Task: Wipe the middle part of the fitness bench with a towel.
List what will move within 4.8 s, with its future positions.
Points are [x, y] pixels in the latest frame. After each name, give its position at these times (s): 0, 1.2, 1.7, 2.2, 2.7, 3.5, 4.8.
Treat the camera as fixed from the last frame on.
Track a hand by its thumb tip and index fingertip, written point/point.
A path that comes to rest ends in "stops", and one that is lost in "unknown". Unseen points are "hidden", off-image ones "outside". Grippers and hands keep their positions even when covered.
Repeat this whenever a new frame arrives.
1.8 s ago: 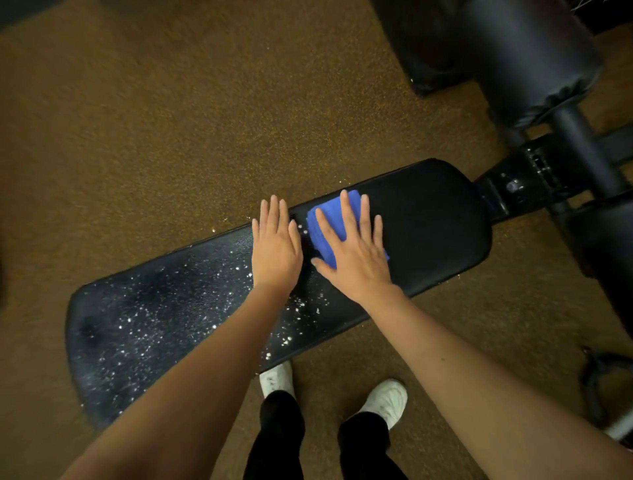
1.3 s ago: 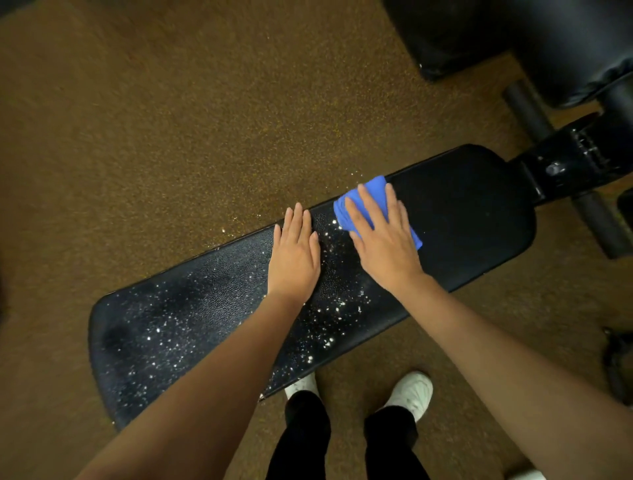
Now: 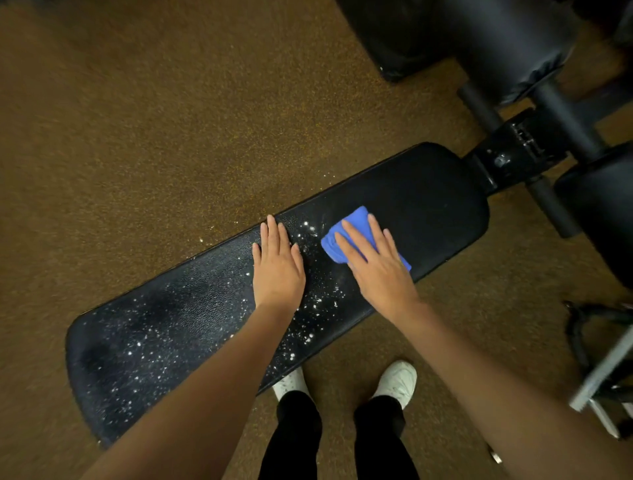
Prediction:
blue towel: [364, 246] [434, 219] [370, 242] [356, 223] [354, 250] [394, 251] [367, 273]
left hand: [292, 244]/[277, 221] [311, 237]/[289, 217] [315, 238]/[293, 219] [305, 249]/[286, 225] [302, 253]/[286, 228] [300, 268]/[287, 239] [279, 272]/[267, 241]
right hand: [362, 267]/[341, 233] [427, 234]/[425, 196] [360, 256]/[348, 225] [342, 240]/[338, 204] [353, 268]/[333, 236] [385, 268]/[383, 231] [358, 291]/[363, 248]

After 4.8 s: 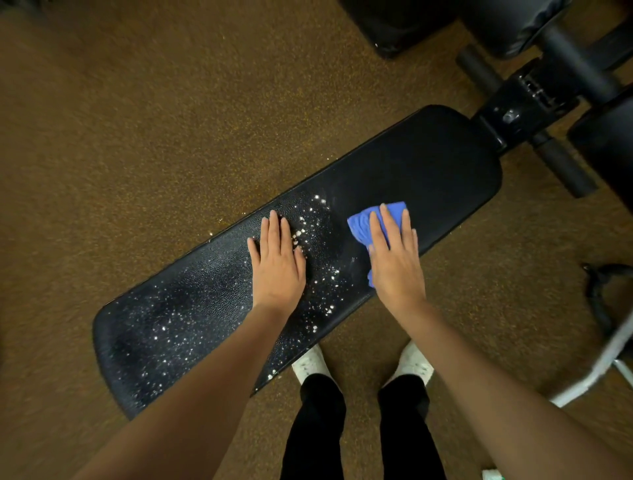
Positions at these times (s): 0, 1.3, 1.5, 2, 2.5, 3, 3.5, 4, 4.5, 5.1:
blue towel: [382, 241] [379, 236] [356, 202] [331, 188] [315, 203] [317, 212] [319, 215] [305, 213] [307, 209] [301, 223]
left hand: [295, 246]/[280, 217] [289, 239]/[276, 213] [286, 237]/[272, 209] [285, 238]/[272, 212] [275, 238]/[262, 213] [271, 239]/[258, 213] [269, 237]/[257, 212] [266, 215]/[249, 192] [328, 197]/[301, 178] [321, 207]/[290, 190]
right hand: [374, 260]/[377, 216] [367, 259]/[371, 211] [345, 216]/[348, 172] [322, 201]/[315, 162] [314, 222]/[296, 183] [321, 235]/[297, 190] [325, 238]/[301, 199] [303, 232]/[291, 194] [364, 230]/[365, 193] [357, 238]/[364, 195]

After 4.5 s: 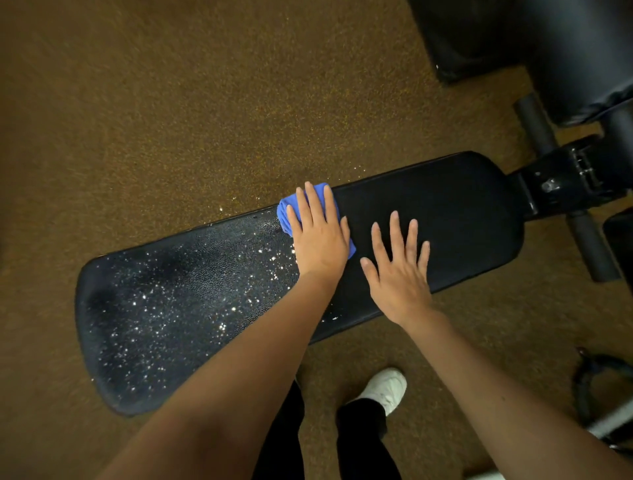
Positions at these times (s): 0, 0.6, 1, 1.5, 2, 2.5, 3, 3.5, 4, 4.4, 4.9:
blue towel: [315, 222] [306, 234] [286, 229] [286, 233] [307, 245] [321, 269] [330, 290] [342, 307] [342, 308] [311, 274] [301, 247]
left hand: [339, 216]/[319, 188] [329, 223]/[304, 197] [303, 219]/[277, 194] [310, 224]/[291, 197] [330, 244]/[321, 216] [342, 273]/[337, 242] [350, 292]/[346, 261] [365, 312]/[360, 277] [362, 311]/[357, 279] [332, 269]/[323, 242] [321, 240]/[312, 213]
right hand: [365, 260]/[378, 223] [356, 265]/[375, 224] [355, 267]/[375, 225] [354, 269]/[374, 226] [354, 270]/[374, 226] [357, 267]/[374, 224] [373, 264]/[381, 229] [378, 276]/[386, 241] [375, 274]/[384, 241] [358, 278]/[370, 243] [353, 276]/[369, 243]

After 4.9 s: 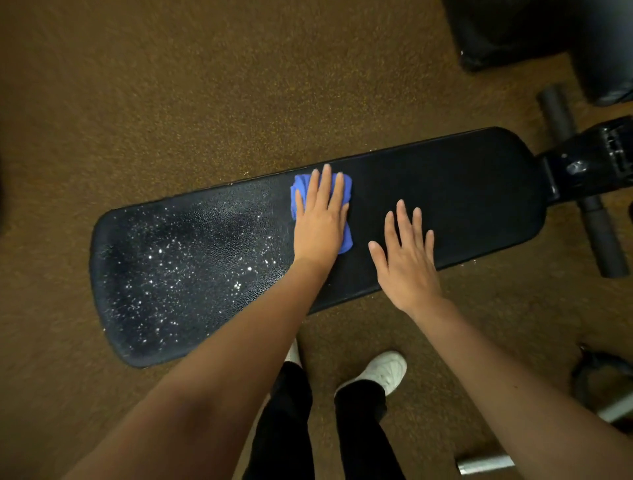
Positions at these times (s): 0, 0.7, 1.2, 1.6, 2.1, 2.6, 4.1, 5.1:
blue towel: [321, 212] [314, 233] [293, 226] [292, 220] [300, 233] [290, 221] [305, 279] [297, 287]
left hand: [342, 205]/[334, 179] [329, 238]/[333, 212] [307, 229]/[313, 203] [308, 224]/[313, 199] [316, 238]/[323, 214] [306, 224]/[313, 201] [325, 279]/[325, 250] [312, 284]/[309, 255]
right hand: [372, 243]/[390, 212] [354, 248]/[372, 218] [354, 247]/[373, 217] [351, 247]/[373, 217] [349, 248]/[373, 217] [348, 250]/[372, 217] [356, 254]/[371, 219] [354, 264]/[367, 230]

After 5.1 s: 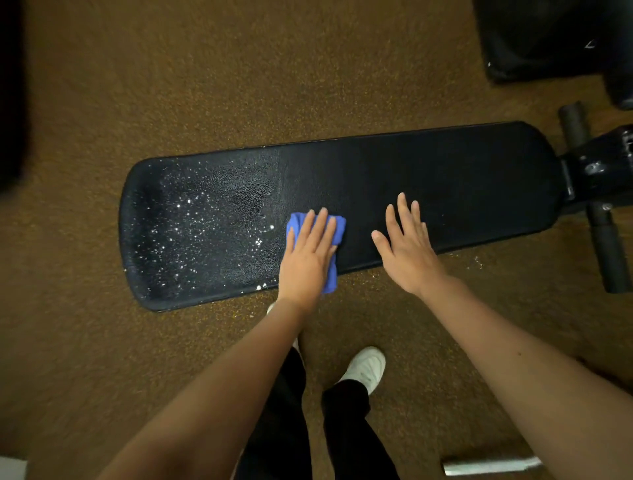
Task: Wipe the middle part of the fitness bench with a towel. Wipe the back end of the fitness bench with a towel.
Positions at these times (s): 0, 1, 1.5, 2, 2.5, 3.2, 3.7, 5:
blue towel: [315, 250] [294, 203] [292, 207] [280, 208] [258, 194] [271, 167] [284, 174] [306, 229]
left hand: [330, 248]/[329, 223] [314, 195]/[307, 170] [242, 173]/[236, 151] [216, 188]/[220, 169] [208, 196]/[211, 176] [206, 193]/[210, 175] [206, 194]/[209, 175] [215, 231]/[220, 206]
right hand: [374, 231]/[389, 203] [351, 240]/[356, 207] [269, 224]/[284, 166] [266, 209]/[276, 175] [249, 196]/[252, 162] [253, 158]/[264, 130] [266, 167]/[279, 137] [298, 234]/[297, 198]

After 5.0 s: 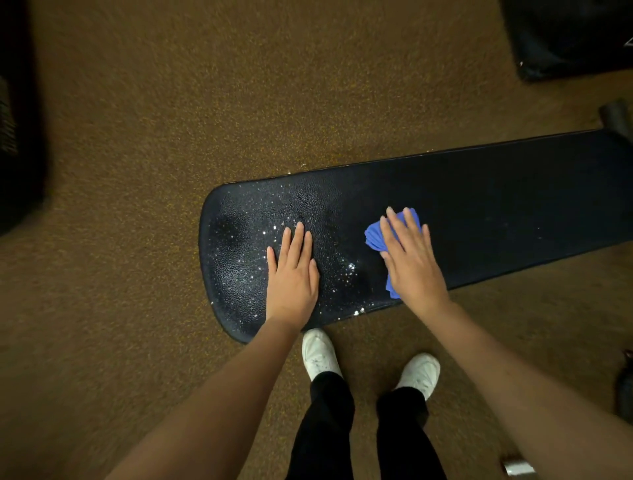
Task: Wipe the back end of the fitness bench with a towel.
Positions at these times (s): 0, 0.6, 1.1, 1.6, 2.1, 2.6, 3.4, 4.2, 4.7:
blue towel: [398, 249] [382, 270] [383, 283] [397, 280] [391, 283] [374, 296] [355, 280] [404, 248] [363, 235]
left hand: [313, 259]/[307, 231] [316, 260]/[306, 232] [317, 260]/[306, 231] [319, 260]/[306, 232] [312, 257]/[305, 232] [291, 261]/[285, 238] [301, 258]/[293, 233] [299, 256]/[291, 231] [290, 253]/[279, 228]
right hand: [386, 254]/[388, 219] [369, 275]/[371, 238] [373, 290]/[374, 254] [382, 295]/[390, 252] [378, 292]/[385, 253] [361, 316]/[366, 269] [352, 299]/[343, 252] [399, 260]/[393, 216] [347, 245]/[344, 203]

